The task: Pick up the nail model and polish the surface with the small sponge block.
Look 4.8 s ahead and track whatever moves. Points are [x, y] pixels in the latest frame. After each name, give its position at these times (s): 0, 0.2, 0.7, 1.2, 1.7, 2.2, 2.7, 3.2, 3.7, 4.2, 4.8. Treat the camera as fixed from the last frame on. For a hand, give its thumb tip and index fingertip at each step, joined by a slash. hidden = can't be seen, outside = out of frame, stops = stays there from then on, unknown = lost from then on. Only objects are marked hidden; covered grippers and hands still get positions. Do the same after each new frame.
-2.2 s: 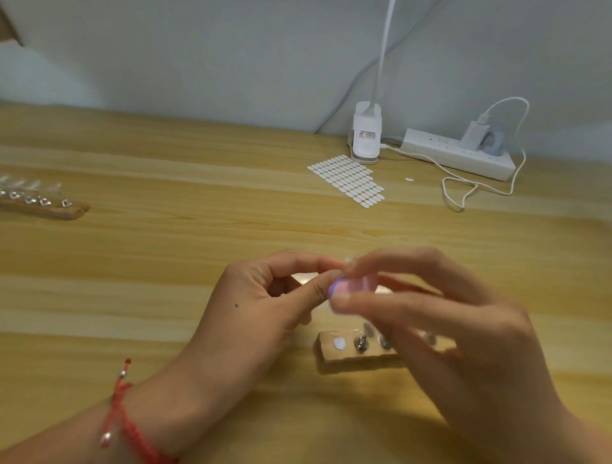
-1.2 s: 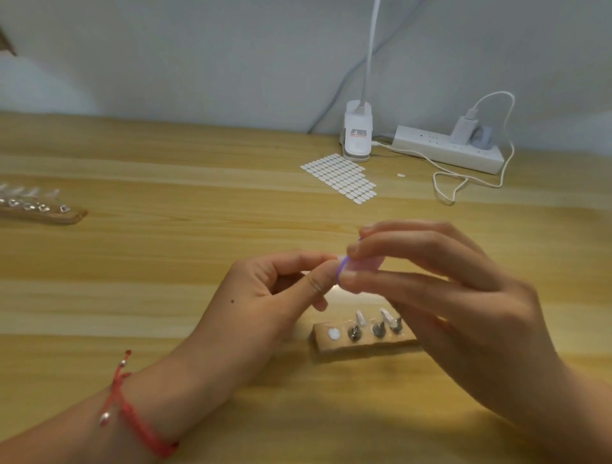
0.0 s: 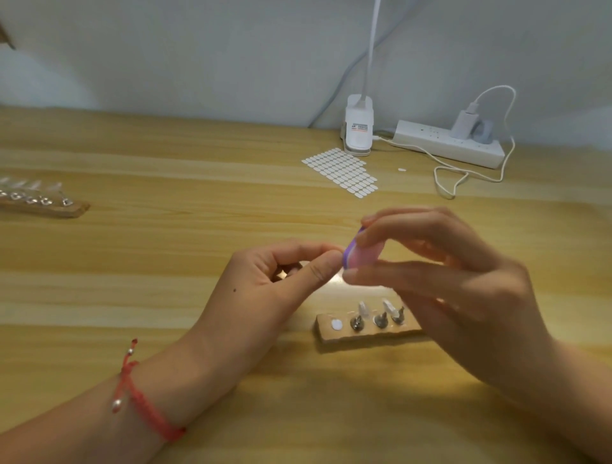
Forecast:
pink and purple sponge buffer block: [362, 253] [364, 252] [367, 240] [393, 222] [365, 239] [361, 244] [348, 266] [332, 281] [414, 204] [365, 248] [368, 244]
translucent artificial nail tip: hidden hidden [343, 250] [343, 247] [342, 247] [342, 251] [345, 249] [342, 246] [348, 248] [357, 266] [350, 251]
left hand: [356, 258]/[353, 250] [352, 257]/[353, 250] [335, 256]/[354, 251] [339, 246]/[361, 255] [337, 244]/[357, 251] [356, 258]/[352, 266] [343, 255]/[356, 254] [338, 252]/[363, 255] [343, 254]/[365, 246] [354, 263]/[369, 253] [347, 259]/[359, 247]
right hand: [376, 265]/[343, 272] [375, 257]/[346, 269] [371, 257]/[342, 260] [394, 240]/[385, 224] [369, 257]/[351, 244] [362, 259]/[350, 250] [355, 269]/[347, 259] [358, 272]/[336, 269] [415, 222]/[417, 186] [362, 259]/[351, 222] [367, 254]/[357, 217]

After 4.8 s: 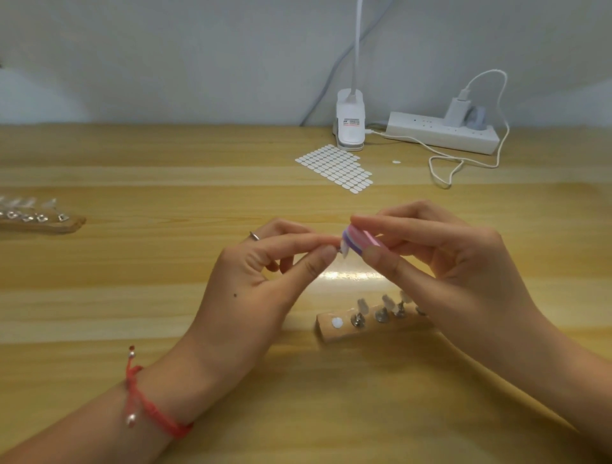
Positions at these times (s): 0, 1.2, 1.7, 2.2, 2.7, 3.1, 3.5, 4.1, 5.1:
pink and purple sponge buffer block: [361, 241] [372, 237] [350, 255] [361, 251] [323, 285] [353, 246] [342, 262] [360, 255] [348, 275]
translucent artificial nail tip: [344, 249] [330, 237] [335, 232] [341, 239] [337, 242] [336, 248] [336, 247] [335, 253] hidden
left hand: [342, 257]/[353, 244] [344, 243]/[338, 234] [340, 253]/[343, 231] [337, 260]/[357, 240] [342, 263]/[349, 250] [330, 259]/[348, 256] [345, 259]/[357, 265] [340, 257]/[349, 268] [338, 265]/[355, 279]
right hand: [362, 251]/[349, 214] [378, 252]/[383, 204] [372, 258]/[352, 240] [378, 256]/[360, 238] [349, 279]/[329, 273] [367, 256]/[346, 253] [369, 259]/[334, 249] [366, 266]/[359, 219] [372, 264]/[346, 254]

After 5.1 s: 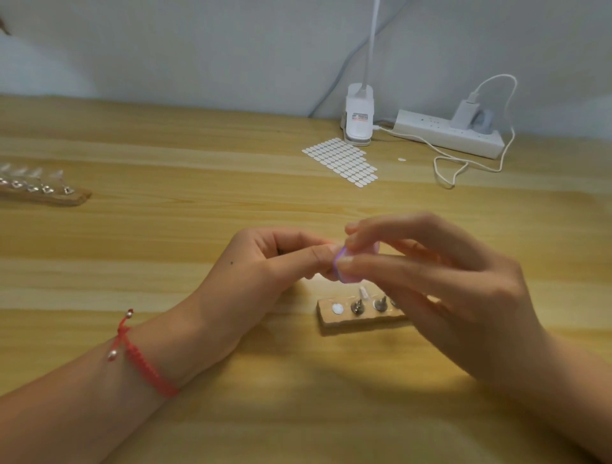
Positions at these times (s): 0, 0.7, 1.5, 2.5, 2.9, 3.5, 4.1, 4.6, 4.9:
pink and purple sponge buffer block: [352, 262] [352, 261] [367, 239] [428, 231] [432, 231] [445, 230] stops
translucent artificial nail tip: hidden [336, 242] [343, 236] [367, 219] [367, 219] [367, 219] [367, 219] [364, 214] hidden
left hand: [345, 251]/[360, 265] [341, 246]/[360, 256] [342, 247]/[352, 249] [314, 218]/[330, 215] [318, 216]/[335, 214] [332, 230]/[351, 241] [318, 207]/[334, 218] [315, 212]/[328, 213] [318, 217]/[326, 214]
right hand: [375, 253]/[352, 241] [366, 259]/[356, 232] [369, 254]/[362, 222] [413, 227]/[404, 211] [364, 222]/[350, 202] [286, 148]/[275, 206] [358, 161]/[358, 171] [366, 205]/[355, 197] [335, 209]/[332, 188]

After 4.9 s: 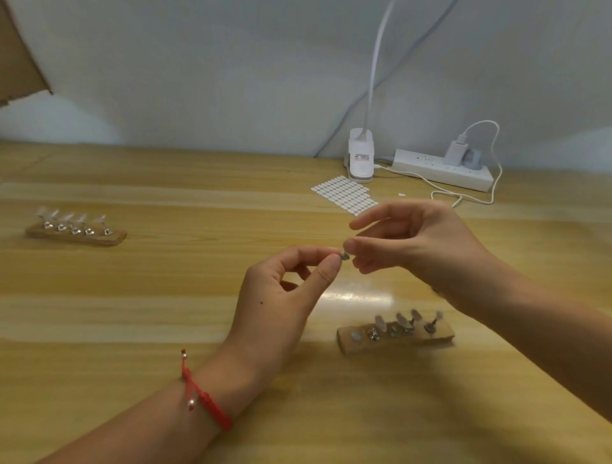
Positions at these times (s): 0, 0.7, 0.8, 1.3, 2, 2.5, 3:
translucent artificial nail tip: hidden hidden hidden hidden [376, 242] [362, 251] [358, 265]
small metal nail stand: [344, 256] hidden hidden hidden [350, 260] [346, 264] [351, 275]
left hand: [339, 256]/[345, 253] [345, 266]/[344, 255] [342, 267]/[342, 263] [350, 269]/[326, 273] [351, 268]/[326, 270] [346, 270]/[318, 267] [354, 275]/[321, 280]
right hand: [354, 250]/[348, 230] [342, 265]/[349, 255] [342, 267]/[346, 257] [337, 269]/[336, 262] [376, 261]/[370, 246] [374, 278]/[365, 259] [360, 281]/[363, 270]

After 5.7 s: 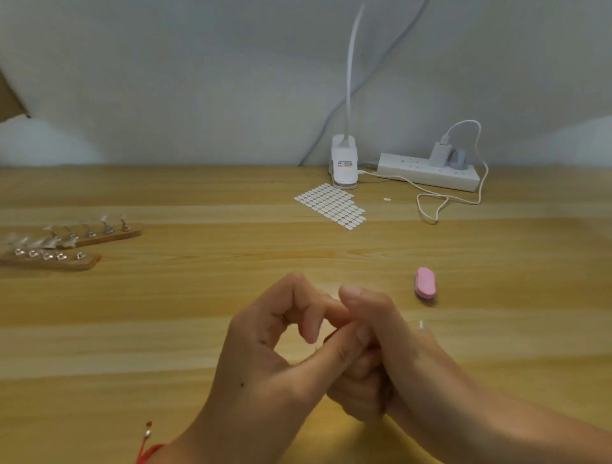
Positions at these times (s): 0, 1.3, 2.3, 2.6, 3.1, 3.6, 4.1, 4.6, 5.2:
pink and purple sponge buffer block: [426, 283] [426, 283] [426, 283] [426, 283] [367, 297] [363, 302] [352, 314] [366, 294] [351, 321]
translucent artificial nail tip: hidden hidden hidden [331, 281] [347, 302] [350, 306] [352, 309] [355, 313] [349, 305]

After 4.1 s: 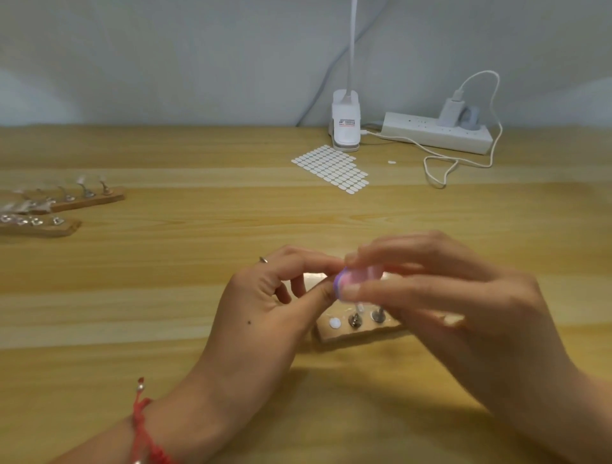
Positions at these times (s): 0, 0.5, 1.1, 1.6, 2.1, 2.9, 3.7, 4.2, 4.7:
pink and purple sponge buffer block: [356, 280] [371, 258] [354, 286] [369, 259] [374, 257] [401, 222] [393, 242] [377, 252] [376, 267]
translucent artificial nail tip: [356, 275] [358, 279] [352, 270] [347, 263] [350, 268] [352, 259] [353, 261] [358, 268] [356, 267]
left hand: [366, 284]/[365, 269] [368, 282]/[363, 266] [353, 275]/[360, 262] [347, 276]/[358, 260] [351, 271]/[361, 272] [345, 264]/[371, 266] [363, 269]/[372, 268] [353, 276]/[371, 288] [352, 278]/[370, 286]
right hand: [379, 279]/[355, 272] [383, 277]/[357, 269] [376, 290]/[350, 286] [378, 279]/[356, 266] [380, 271]/[363, 268] [411, 237]/[405, 215] [409, 255]/[398, 239] [390, 276]/[363, 275] [388, 287]/[362, 282]

